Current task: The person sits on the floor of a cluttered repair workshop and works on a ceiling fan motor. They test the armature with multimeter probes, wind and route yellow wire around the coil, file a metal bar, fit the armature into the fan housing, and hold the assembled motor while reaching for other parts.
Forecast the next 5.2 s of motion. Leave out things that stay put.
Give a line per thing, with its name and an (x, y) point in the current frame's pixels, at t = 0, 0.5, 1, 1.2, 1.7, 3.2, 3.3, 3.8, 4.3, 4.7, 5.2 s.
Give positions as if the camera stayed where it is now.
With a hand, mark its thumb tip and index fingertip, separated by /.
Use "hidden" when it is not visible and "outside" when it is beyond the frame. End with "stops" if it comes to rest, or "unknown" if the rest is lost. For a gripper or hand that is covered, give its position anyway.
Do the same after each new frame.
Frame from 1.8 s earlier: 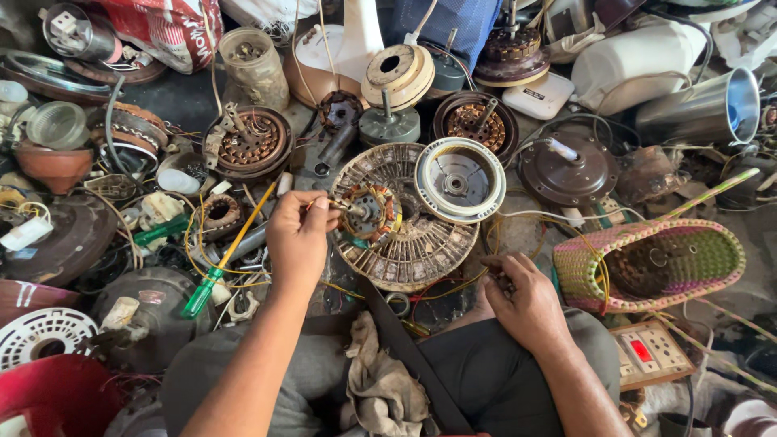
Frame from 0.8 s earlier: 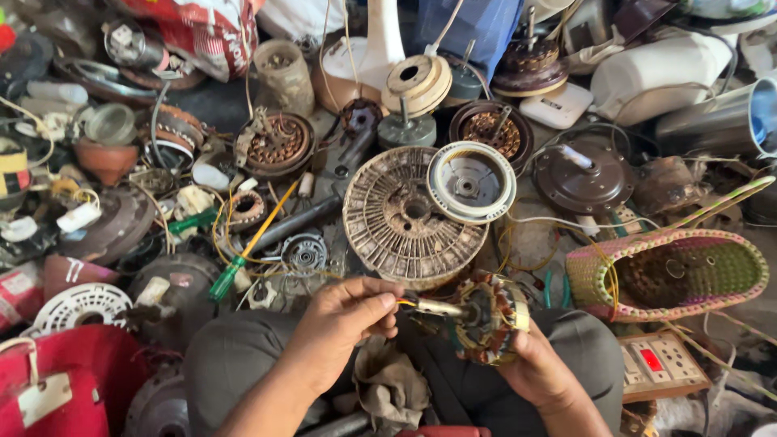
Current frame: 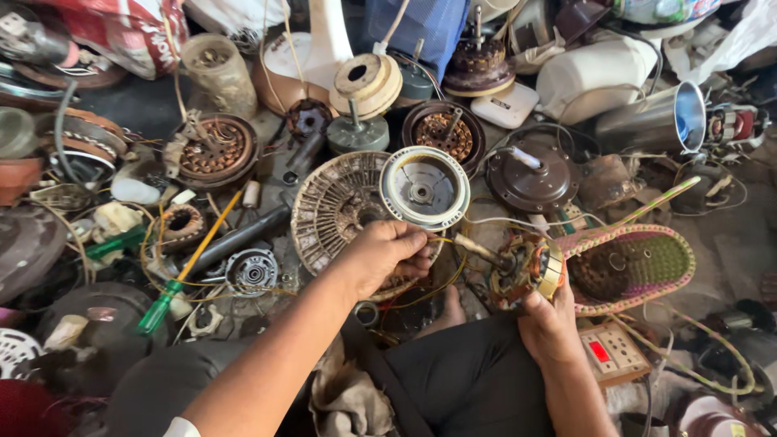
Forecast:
copper-wound armature with shaft: (526, 267) (519, 266) (530, 259) (534, 252) (514, 273) (494, 307) (490, 309) (481, 316) (502, 299) (493, 300) (466, 304)
white round fan motor housing: (424, 188) (424, 188) (424, 189) (425, 190) (436, 211) (427, 229) (428, 229) (423, 233) (414, 236) (427, 247) (427, 256)
left hand: (422, 234)/(430, 237) (418, 218)/(413, 240) (393, 192)/(383, 203) (408, 196)/(394, 198) (419, 229)/(395, 221) (402, 258)/(386, 245) (401, 259)/(386, 245) (396, 262)/(382, 251) (387, 266)/(371, 253) (404, 282)/(384, 255) (418, 299)/(396, 256)
right hand: (529, 297)/(539, 236) (518, 295)/(532, 236) (499, 283)/(556, 230) (491, 272)/(569, 223) (468, 292)/(565, 246) (457, 337)/(527, 269) (458, 338)/(523, 272) (454, 344)/(506, 280) (465, 331)/(539, 259) (457, 329)/(527, 260) (443, 333)/(485, 258)

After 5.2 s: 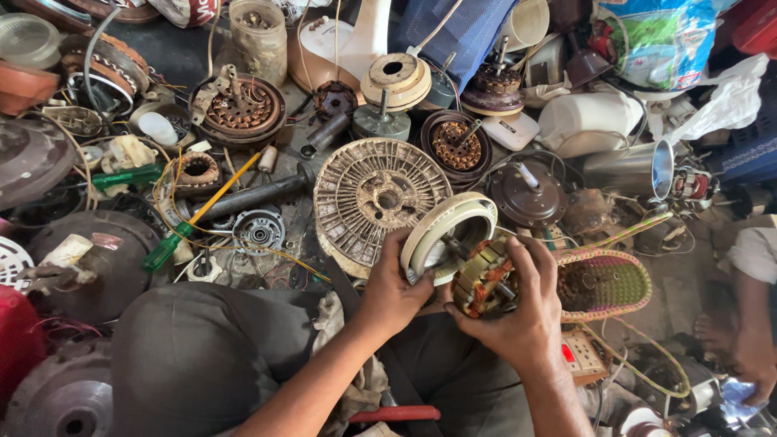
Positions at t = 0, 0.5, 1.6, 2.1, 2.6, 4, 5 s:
copper-wound armature with shaft: (486, 278) (464, 273) (570, 280) (566, 287) (571, 291) (556, 274) (424, 127)
white round fan motor housing: (447, 238) (448, 274) (544, 278) (538, 282) (542, 286) (529, 270) (396, 128)
dirty beige ribbed round cover: (382, 202) (382, 202) (382, 202) (453, 232) (447, 227) stops
dark flanged metal pipe: (256, 195) (256, 195) (256, 195) (256, 195) (272, 189) (338, 182) (326, 129)
left hand: (433, 275)/(419, 233) (417, 291)/(409, 246) (296, 201)/(293, 191) (393, 211)/(394, 203) (268, 196)/(266, 176) (328, 166)/(336, 172) (340, 148)/(330, 121)
right hand: (456, 304)/(514, 238) (484, 293)/(524, 206) (589, 298)/(545, 264) (589, 307)/(536, 275) (590, 315)/(535, 284) (575, 286)/(523, 257) (447, 129)/(414, 115)

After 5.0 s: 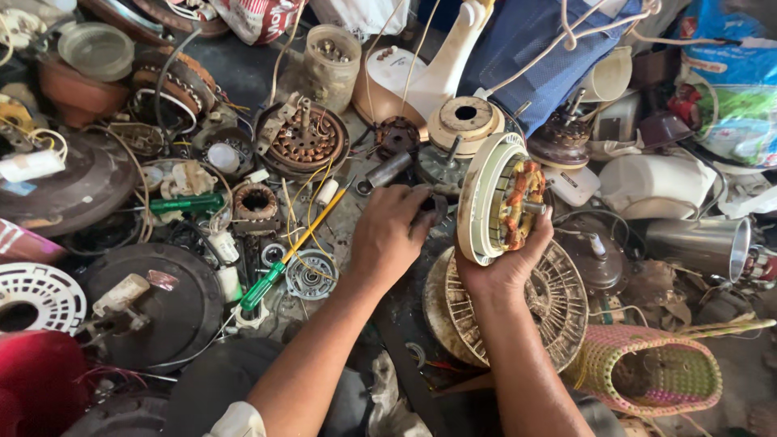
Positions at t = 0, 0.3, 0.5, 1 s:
copper-wound armature with shaft: (520, 204) (528, 213) (529, 216) (458, 191)
white round fan motor housing: (487, 199) (499, 209) (501, 212) (442, 201)
left hand: (427, 217)/(422, 189) (430, 208)/(432, 193) (433, 219)/(428, 197) (400, 178)/(414, 181)
right hand: (551, 216)/(505, 185) (556, 222)/(510, 201) (557, 224)/(510, 204) (505, 183)/(469, 177)

